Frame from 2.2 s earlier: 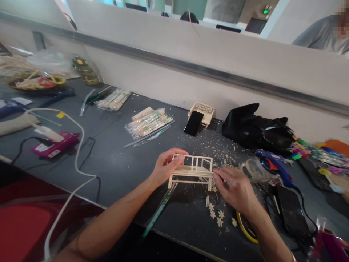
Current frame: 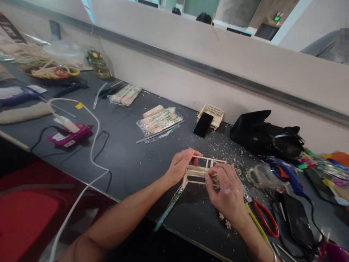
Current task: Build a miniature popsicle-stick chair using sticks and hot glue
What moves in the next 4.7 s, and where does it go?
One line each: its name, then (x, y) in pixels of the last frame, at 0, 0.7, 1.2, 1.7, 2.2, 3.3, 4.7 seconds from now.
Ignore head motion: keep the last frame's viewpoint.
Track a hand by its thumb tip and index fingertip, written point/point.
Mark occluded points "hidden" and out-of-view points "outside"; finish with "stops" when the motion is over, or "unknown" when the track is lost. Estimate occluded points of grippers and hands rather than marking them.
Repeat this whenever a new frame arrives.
miniature wooden stick chair: (201, 172) (201, 173) (203, 176) (203, 178) stops
left hand: (195, 148)/(203, 160) (201, 155)/(202, 160) (206, 161)/(203, 164) (207, 164)/(202, 171) (207, 168)/(203, 174) (213, 164)/(206, 172) (214, 166)/(209, 173)

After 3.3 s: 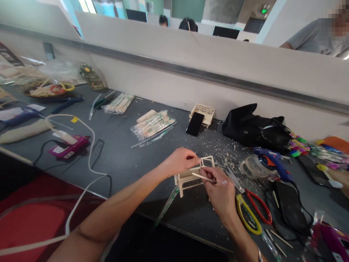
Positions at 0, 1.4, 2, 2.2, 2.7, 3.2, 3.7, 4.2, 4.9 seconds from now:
long thin wooden stick: (202, 177) (202, 179) (202, 178) (202, 178) (203, 179) (209, 178) (212, 177) (214, 177) (237, 163)
left hand: (201, 160)/(196, 168) (202, 162)/(198, 169) (202, 162)/(197, 168) (202, 162)/(197, 168) (202, 162)/(197, 168) (203, 152)/(196, 165) (191, 157)/(192, 160) (187, 147)/(186, 152) (193, 151)/(189, 154)
right hand: (203, 170)/(200, 173) (204, 170)/(200, 176) (203, 170)/(200, 176) (204, 170)/(199, 175) (203, 170)/(199, 174) (207, 169)/(203, 173) (209, 169)/(204, 173) (209, 170)/(205, 173) (220, 161)/(216, 163)

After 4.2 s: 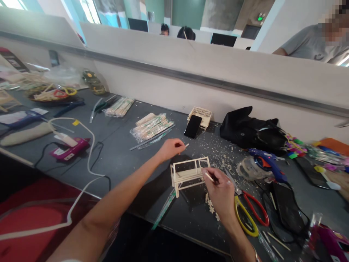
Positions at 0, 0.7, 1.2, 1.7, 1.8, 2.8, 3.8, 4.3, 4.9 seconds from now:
long thin wooden stick: (210, 178) (232, 164) (201, 148) (199, 153) (198, 154) (195, 157) (208, 150) stops
short wooden stick piece: (186, 146) (189, 150) (191, 152) hidden hidden hidden (192, 165) stops
left hand: (184, 149)/(183, 153) (189, 153)/(186, 155) (192, 155)/(188, 157) (193, 162)/(192, 157) (194, 165)/(193, 158) (194, 173)/(196, 162) stops
right hand: (205, 171)/(202, 174) (215, 162)/(212, 164) (194, 151)/(191, 153) (198, 159)/(196, 163) (199, 160)/(197, 165) (196, 162)/(194, 166) (204, 153)/(205, 158) stops

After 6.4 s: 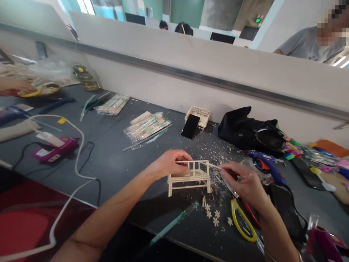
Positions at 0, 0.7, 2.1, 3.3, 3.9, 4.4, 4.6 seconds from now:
long thin wooden stick: (218, 167) (206, 175) (196, 172) stops
right hand: (222, 169)/(216, 170) (215, 174)/(209, 171) (198, 172)/(195, 174) stops

